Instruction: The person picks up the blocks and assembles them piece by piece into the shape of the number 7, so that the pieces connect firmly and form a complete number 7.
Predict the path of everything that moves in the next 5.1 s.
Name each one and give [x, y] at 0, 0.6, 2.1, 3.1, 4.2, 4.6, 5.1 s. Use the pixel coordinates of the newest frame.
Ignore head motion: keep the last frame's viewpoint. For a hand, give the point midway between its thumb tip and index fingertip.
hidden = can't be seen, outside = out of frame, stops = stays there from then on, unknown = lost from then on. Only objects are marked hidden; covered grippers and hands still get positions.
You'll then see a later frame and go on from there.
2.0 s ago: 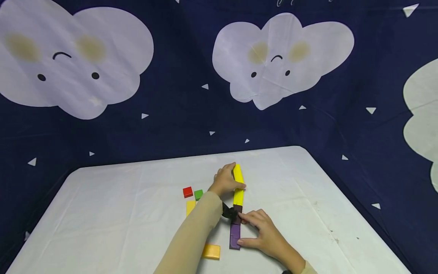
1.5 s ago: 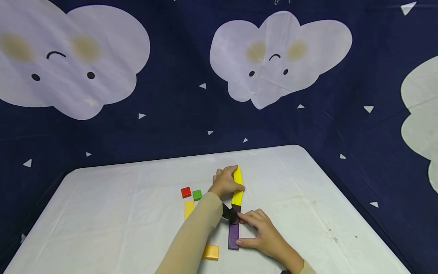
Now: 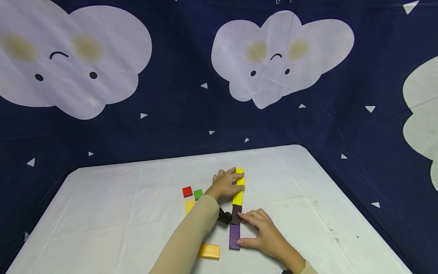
left hand: [245, 181] [242, 181] [238, 181] [236, 182] stops

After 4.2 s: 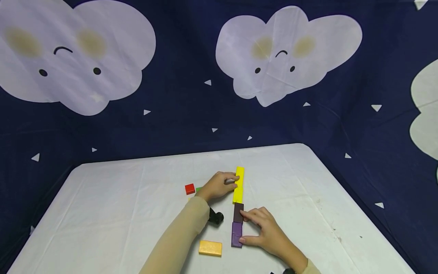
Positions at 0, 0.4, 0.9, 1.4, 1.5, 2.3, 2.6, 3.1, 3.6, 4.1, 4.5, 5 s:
left hand: [239, 182] [239, 183] [239, 183] [239, 185] [238, 187] [240, 225] [243, 235] [243, 239] stops
right hand: [240, 226] [240, 226] [240, 226] [241, 225] [241, 224] [249, 214] [250, 213] [250, 210] [245, 198] [231, 176] [221, 170] [209, 174]

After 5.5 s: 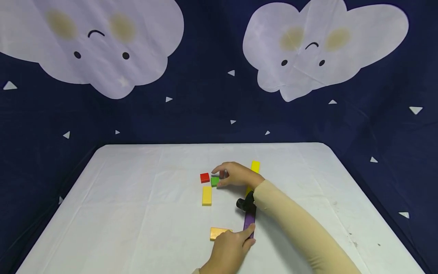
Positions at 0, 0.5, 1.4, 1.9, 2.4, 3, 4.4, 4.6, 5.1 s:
small green square block: [215, 181] [221, 177] [256, 155] stops
pale yellow rectangular block: [207, 196] [207, 196] [207, 196] [207, 196] [207, 196] [207, 196] [208, 196] [208, 195] [217, 184]
right hand: [215, 181] [222, 178] [257, 154] [258, 155] [258, 157] [252, 156] [209, 194] [212, 194] [222, 184]

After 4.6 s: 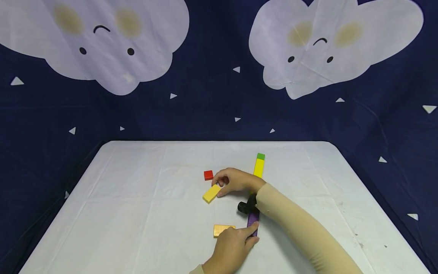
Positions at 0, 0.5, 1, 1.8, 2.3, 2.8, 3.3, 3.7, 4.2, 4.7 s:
pale yellow rectangular block: [212, 193] [221, 182] [239, 160] [248, 156] stops
left hand: [261, 231] [261, 232] [261, 231] [261, 232] [261, 231] [261, 231] [261, 231] [262, 231] [262, 235] [237, 231]
right hand: [215, 192] [226, 182] [242, 161] [252, 156] [253, 156] [252, 155] [251, 157] [250, 160] unknown

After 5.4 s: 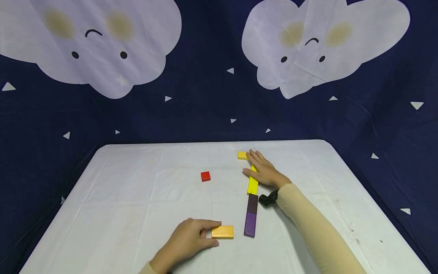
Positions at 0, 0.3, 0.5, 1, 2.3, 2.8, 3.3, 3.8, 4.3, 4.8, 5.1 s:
orange rectangular block: [222, 232] [222, 230] [223, 220] [224, 184] [229, 158] [231, 156] stops
small red square block: [205, 176] [205, 176] [205, 176] [205, 176] [205, 176] [205, 176] [205, 176] [205, 176] [206, 176] [207, 168] [211, 159]
left hand: [221, 235] [221, 232] [221, 221] [222, 186] [227, 159] [228, 156] [228, 153] [218, 159] [210, 178] [210, 170] [214, 161]

